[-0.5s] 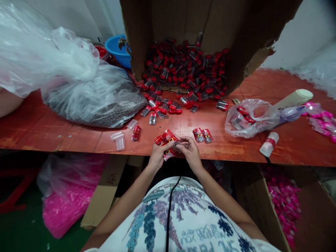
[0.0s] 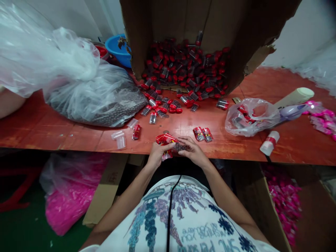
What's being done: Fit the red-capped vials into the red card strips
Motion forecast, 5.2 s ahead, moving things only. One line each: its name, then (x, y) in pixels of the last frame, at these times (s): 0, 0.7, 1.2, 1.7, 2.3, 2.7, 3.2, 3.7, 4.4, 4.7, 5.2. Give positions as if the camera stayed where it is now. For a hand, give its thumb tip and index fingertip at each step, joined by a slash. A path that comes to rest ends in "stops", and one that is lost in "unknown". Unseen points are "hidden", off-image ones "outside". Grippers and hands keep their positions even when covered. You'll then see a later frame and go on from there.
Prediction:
bunch of red printed card strips: (165, 141) (164, 140) (169, 142) (167, 149) (147, 146) (139, 146) (146, 146) (159, 143) (161, 140) (161, 141) (164, 139)
red-capped vial: (180, 146) (180, 148) (177, 146) (191, 136) (211, 130) stops
red-capped vial: (153, 118) (153, 118) (153, 118) (153, 118) (153, 118) (152, 121) (171, 137) (177, 144) stops
left hand: (175, 144)/(172, 138) (176, 143)/(169, 135) (181, 148)/(175, 139) (173, 147)/(171, 139) (154, 141)/(153, 140) (143, 140)/(141, 139) (149, 138)/(147, 139) (166, 136)/(164, 136) (173, 143)/(169, 138) (173, 145)/(168, 135) (175, 145)/(172, 139)
right hand: (179, 153)/(176, 140) (179, 154)/(178, 142) (178, 154)/(177, 141) (193, 141)/(194, 136) (160, 141)/(156, 138) (147, 128)/(147, 123) (168, 141)/(167, 131) (177, 148)/(176, 137) (178, 150)/(176, 141) (177, 151)/(177, 142) (179, 148)/(179, 142)

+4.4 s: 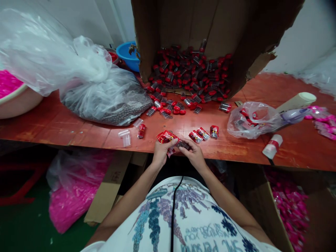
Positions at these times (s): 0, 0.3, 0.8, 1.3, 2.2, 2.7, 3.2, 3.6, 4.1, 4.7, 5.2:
bunch of red printed card strips: (165, 138) (166, 138) (169, 137) (169, 137) (174, 137) (179, 144) (167, 139) (157, 141) (161, 138) (168, 139) (171, 142)
red-capped vial: (182, 143) (182, 144) (183, 142) (183, 143) (187, 144) (188, 141) (204, 134) stops
red-capped vial: hidden hidden hidden hidden hidden hidden hidden hidden (176, 124) (182, 144) (188, 141)
left hand: (177, 141)/(173, 136) (177, 142)/(172, 133) (179, 142)/(176, 137) (180, 142)/(176, 138) (185, 142)/(182, 139) (187, 144)/(186, 141) (175, 139)/(172, 137) (162, 137)/(160, 137) (167, 134)/(164, 135) (175, 135)/(173, 136) (181, 139)/(178, 138)
right hand: (181, 148)/(180, 140) (181, 149)/(181, 141) (183, 146)/(183, 140) (182, 146)/(182, 141) (185, 150)/(185, 138) (191, 145)/(192, 138) (177, 141)/(173, 136) (179, 113)/(173, 105) (182, 127)/(177, 121) (179, 147)/(179, 142) (186, 144)/(188, 138)

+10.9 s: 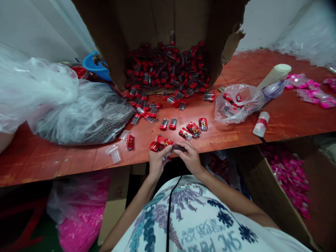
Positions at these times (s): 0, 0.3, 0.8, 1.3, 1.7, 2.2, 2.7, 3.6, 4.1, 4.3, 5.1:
bunch of red printed card strips: (159, 145) (161, 143) (163, 141) (162, 143) (162, 143) (162, 142) (162, 145) (161, 145) (160, 147) (160, 147) (146, 146)
left hand: (171, 146)/(167, 144) (172, 147)/(168, 143) (171, 145)/(167, 143) (173, 145)/(169, 147) (172, 146)/(169, 147) (172, 145)/(169, 147) (169, 144)/(169, 149) (172, 149)/(168, 147) (172, 147)/(168, 150) (172, 147)/(167, 146) (161, 146)/(156, 140)

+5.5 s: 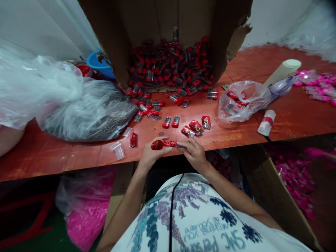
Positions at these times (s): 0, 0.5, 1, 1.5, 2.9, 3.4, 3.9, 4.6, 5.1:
bunch of red printed card strips: (158, 145) (158, 147) (162, 143) (163, 144) (159, 146) (158, 144) (164, 145) (167, 144) (170, 148)
red-capped vial: (176, 145) (176, 146) (176, 146) (176, 146) (178, 149) (177, 148) (177, 146) (177, 144) (200, 124)
left hand: (171, 148)/(169, 139) (168, 144)/(171, 141) (174, 147)/(170, 149) (174, 149)/(170, 143) (171, 148)/(163, 136) (170, 146)/(163, 134) (176, 147)/(172, 140) (176, 145)/(172, 150) (174, 141)/(172, 137)
right hand: (181, 149)/(176, 143) (181, 149)/(177, 145) (176, 150)/(178, 144) (175, 152)/(177, 145) (174, 154)/(175, 148) (174, 153)/(174, 147) (177, 151)/(177, 141) (179, 151)/(179, 142) (203, 129)/(204, 123)

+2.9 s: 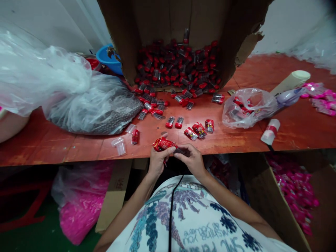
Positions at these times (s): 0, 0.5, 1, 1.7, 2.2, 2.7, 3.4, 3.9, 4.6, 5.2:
bunch of red printed card strips: (163, 145) (162, 143) (168, 145) (170, 144) (173, 149) (168, 147) (157, 148) (161, 148) (158, 142) (159, 142)
red-capped vial: (181, 150) (180, 149) (180, 147) (180, 144) (205, 127) stops
red-capped vial: (179, 122) (179, 122) (179, 122) (179, 122) (179, 122) (179, 122) (174, 129) (173, 140) (176, 145) (177, 145)
left hand: (174, 148)/(167, 135) (174, 146)/(167, 133) (180, 148)/(175, 141) (179, 145)/(175, 151) (177, 142)/(176, 137) (175, 143)/(172, 141) (160, 139)/(159, 139) (164, 138)/(163, 139) (170, 144)/(165, 139) (170, 145)/(167, 142)
right hand: (177, 155)/(178, 149) (177, 154)/(177, 148) (179, 152)/(180, 142) (181, 152)/(182, 144) (207, 133)/(208, 127) (176, 145)/(173, 141) (175, 130)/(170, 127) (171, 144)/(169, 141) (173, 150)/(174, 145) (175, 151)/(174, 141)

